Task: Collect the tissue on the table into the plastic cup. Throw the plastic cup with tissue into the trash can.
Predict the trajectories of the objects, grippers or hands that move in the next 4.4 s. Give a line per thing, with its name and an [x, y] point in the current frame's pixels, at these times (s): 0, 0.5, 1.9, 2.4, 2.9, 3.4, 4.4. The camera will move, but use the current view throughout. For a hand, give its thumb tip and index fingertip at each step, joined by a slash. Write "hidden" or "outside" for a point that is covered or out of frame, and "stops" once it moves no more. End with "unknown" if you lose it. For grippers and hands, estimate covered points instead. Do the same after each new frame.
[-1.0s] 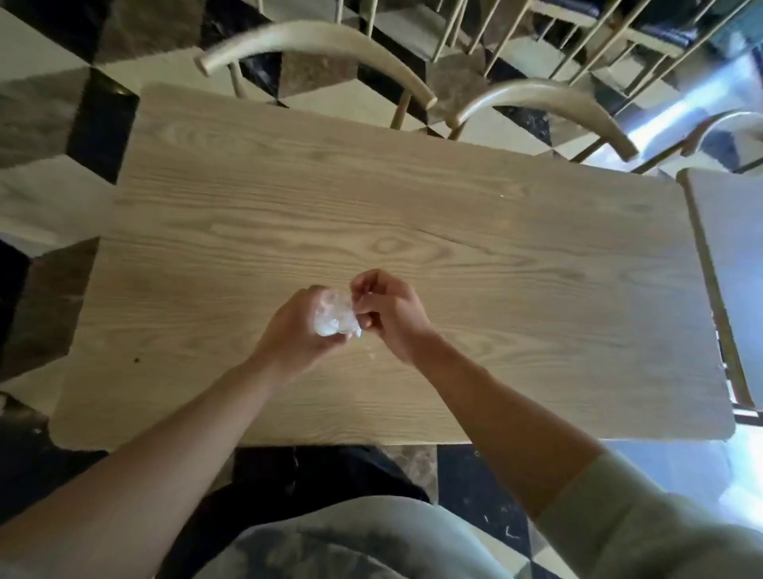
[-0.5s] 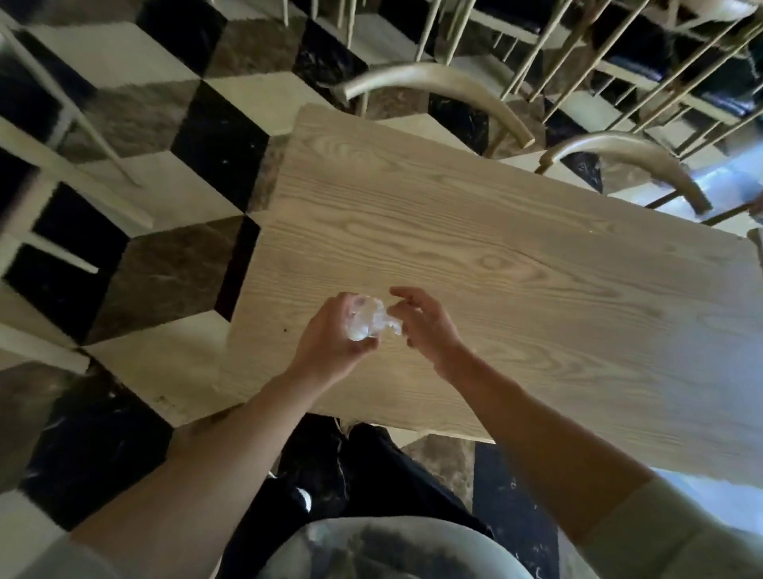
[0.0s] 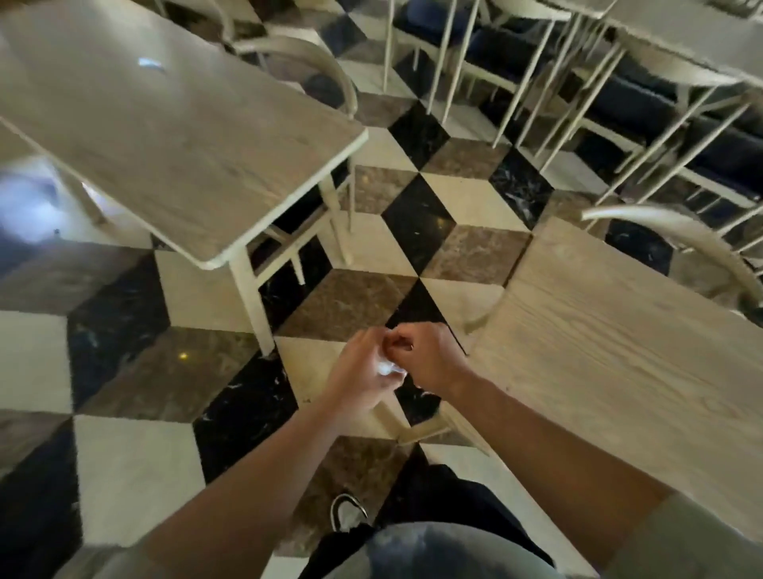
clear plastic cup: [386, 362] [206, 272] outside outside outside outside outside
crumpled white tissue: [385, 368] hidden outside outside hidden hidden hidden
crumpled white tissue: [150, 63] [150, 63] [150, 63] [120, 63] outside outside hidden
left hand: [403, 373]/[396, 344] [219, 293]/[205, 266] outside outside outside outside outside
right hand: [383, 346]/[385, 355] [227, 291]/[202, 292] [121, 87]/[117, 88] [107, 59]/[115, 61] outside outside outside

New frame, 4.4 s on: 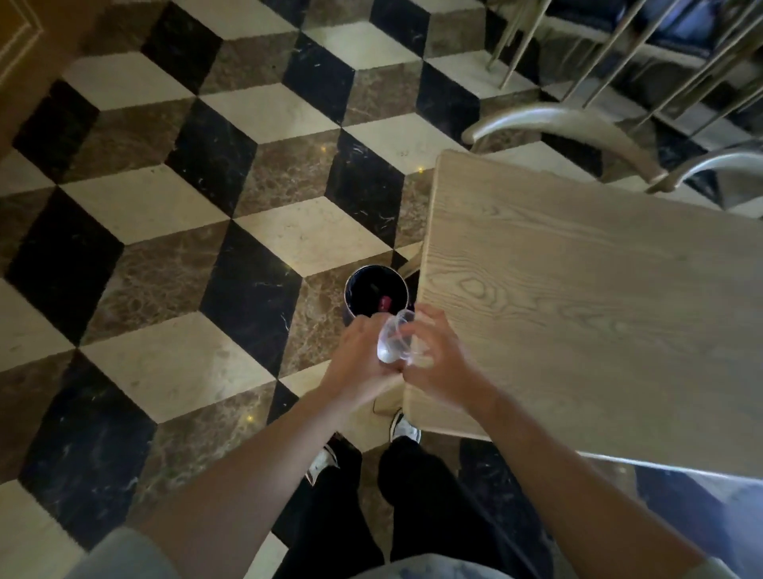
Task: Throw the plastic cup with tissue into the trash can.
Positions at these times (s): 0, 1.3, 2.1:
clear plastic cup: [392, 341] [391, 221] [373, 183]
clear plastic cup: [407, 333] [398, 223] [387, 187]
left hand: [407, 363]/[407, 333] [380, 232]/[393, 221] [346, 208]/[376, 176]
right hand: [403, 371]/[393, 335] [362, 233]/[368, 227] [374, 195]/[375, 193]

